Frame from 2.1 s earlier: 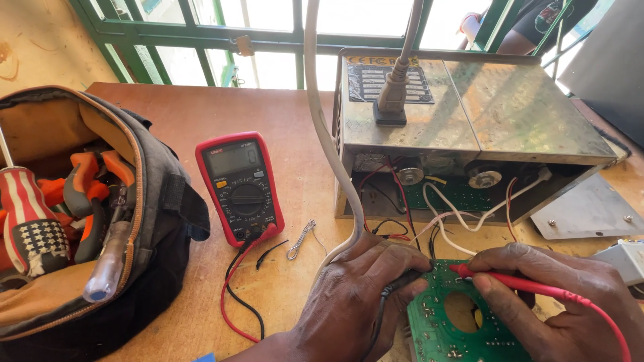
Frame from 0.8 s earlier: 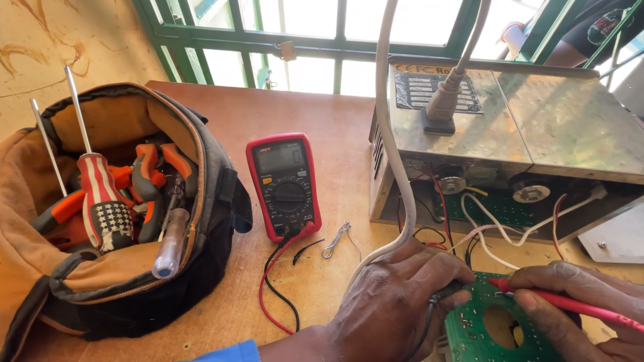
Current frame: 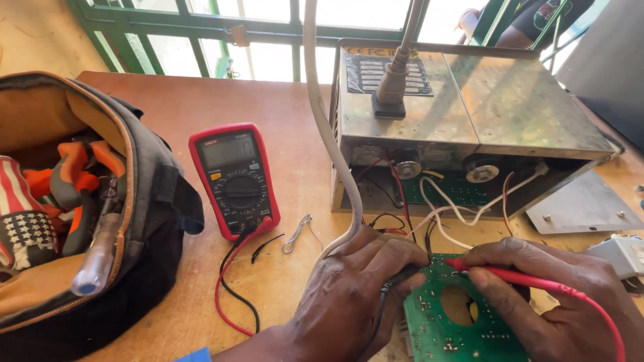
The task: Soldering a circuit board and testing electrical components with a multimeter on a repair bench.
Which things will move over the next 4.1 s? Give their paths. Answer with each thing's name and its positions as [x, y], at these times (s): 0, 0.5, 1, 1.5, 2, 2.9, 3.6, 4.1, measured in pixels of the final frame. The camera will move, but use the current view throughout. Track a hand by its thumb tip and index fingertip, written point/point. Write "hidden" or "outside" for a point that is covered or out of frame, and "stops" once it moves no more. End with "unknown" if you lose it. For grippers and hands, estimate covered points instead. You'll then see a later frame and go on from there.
red multimeter probe: [506, 276] [530, 265] [527, 260] outside outside outside outside outside
black multimeter probe: [402, 276] [398, 273] [396, 275] [414, 319] outside hidden hidden hidden
left hand: [422, 274]/[424, 263] [417, 269]/[420, 256] [417, 271]/[419, 257] [443, 328]/[439, 309] outside outside outside outside
right hand: [474, 273]/[464, 264] [497, 254]/[494, 246] [492, 252]/[490, 242] outside outside outside outside outside

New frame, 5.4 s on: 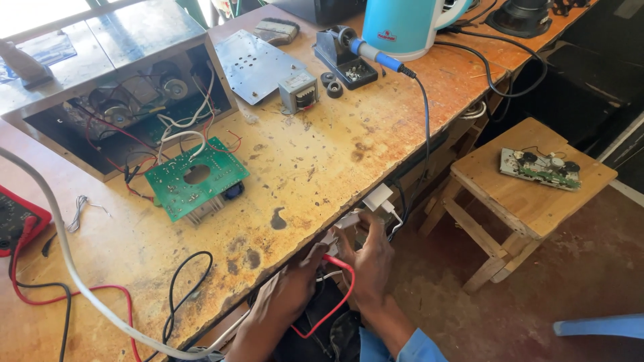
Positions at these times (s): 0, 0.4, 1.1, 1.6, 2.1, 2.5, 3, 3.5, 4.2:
red multimeter probe: [332, 260] [343, 260] [345, 253] [354, 296] [212, 233] [156, 197] [184, 178] [209, 161] [201, 117]
black multimeter probe: hidden hidden hidden hidden [97, 236] [93, 216] [124, 232] [109, 210] [87, 175]
left hand: [309, 276]/[326, 246] [334, 264]/[343, 243] [328, 266]/[344, 244] [363, 293]/[370, 271] [187, 234]/[176, 184] [160, 208]/[156, 180] [184, 202]/[176, 193] [123, 198]/[112, 162] [108, 195]/[106, 172]
right hand: [332, 232]/[358, 216] [342, 225]/[366, 209] [346, 220]/[365, 223] [365, 239]/[366, 218] [199, 250]/[164, 182] [146, 209]/[113, 164] [227, 215]/[237, 221] [206, 169]/[187, 158] [176, 123]/[180, 114]

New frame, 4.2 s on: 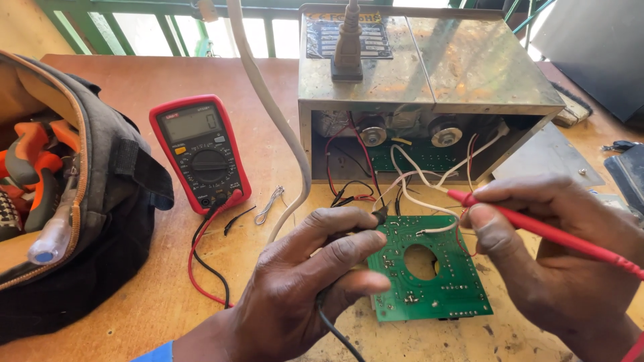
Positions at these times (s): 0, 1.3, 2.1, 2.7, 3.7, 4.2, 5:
red multimeter probe: [523, 222] [481, 234] [465, 231] [458, 231] [466, 229] stops
left hand: [378, 280]/[380, 233] [366, 223]/[374, 208] [370, 228]/[380, 214] [370, 229]/[381, 217] stops
right hand: [475, 203]/[483, 191] [455, 229]/[447, 217] [437, 228]/[423, 220] [429, 229]/[419, 220] [436, 225]/[428, 220] stops

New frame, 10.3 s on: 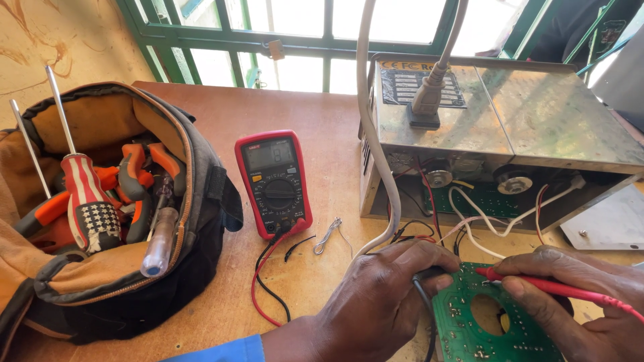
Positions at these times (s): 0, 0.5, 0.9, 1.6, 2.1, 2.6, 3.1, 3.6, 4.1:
red multimeter probe: [538, 284] [538, 283] [538, 285] [537, 284] [539, 282] [560, 287] [562, 285] [552, 288] [550, 286]
left hand: [446, 278]/[455, 267] [442, 277]/[455, 266] [446, 278]/[456, 268] [445, 279]/[453, 270] [447, 278]/[454, 269] [449, 279]/[457, 265] [457, 288]/[467, 272] stops
right hand: [503, 277]/[496, 265] [503, 279]/[494, 269] [504, 281]/[490, 273] [504, 281]/[490, 273] [506, 276]/[493, 269] [524, 282]/[507, 273] [525, 277]/[515, 276] [512, 281]/[505, 281] [510, 280]/[503, 280]

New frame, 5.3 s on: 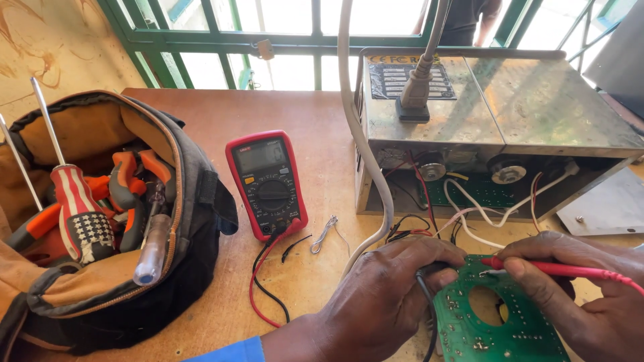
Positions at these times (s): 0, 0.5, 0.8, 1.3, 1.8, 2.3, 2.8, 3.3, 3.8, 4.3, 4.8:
black multimeter probe: [435, 267] [432, 264] [432, 257] [430, 256] [429, 254] [430, 255] [431, 258] [432, 258] [432, 260] stops
left hand: [453, 274]/[462, 259] [450, 269]/[459, 259] [449, 263]/[456, 254] [448, 263]/[456, 255] [447, 260]/[454, 253] [448, 262]/[457, 253] [449, 265]/[457, 259] [450, 264]/[458, 251] stops
right hand: [508, 259]/[498, 265] [507, 259]/[498, 265] [507, 266]/[498, 266] [508, 265]/[498, 265] [511, 270]/[501, 269] [510, 271]/[500, 269] [509, 269]/[501, 266] [510, 272]/[501, 270] [509, 270]/[500, 267] stops

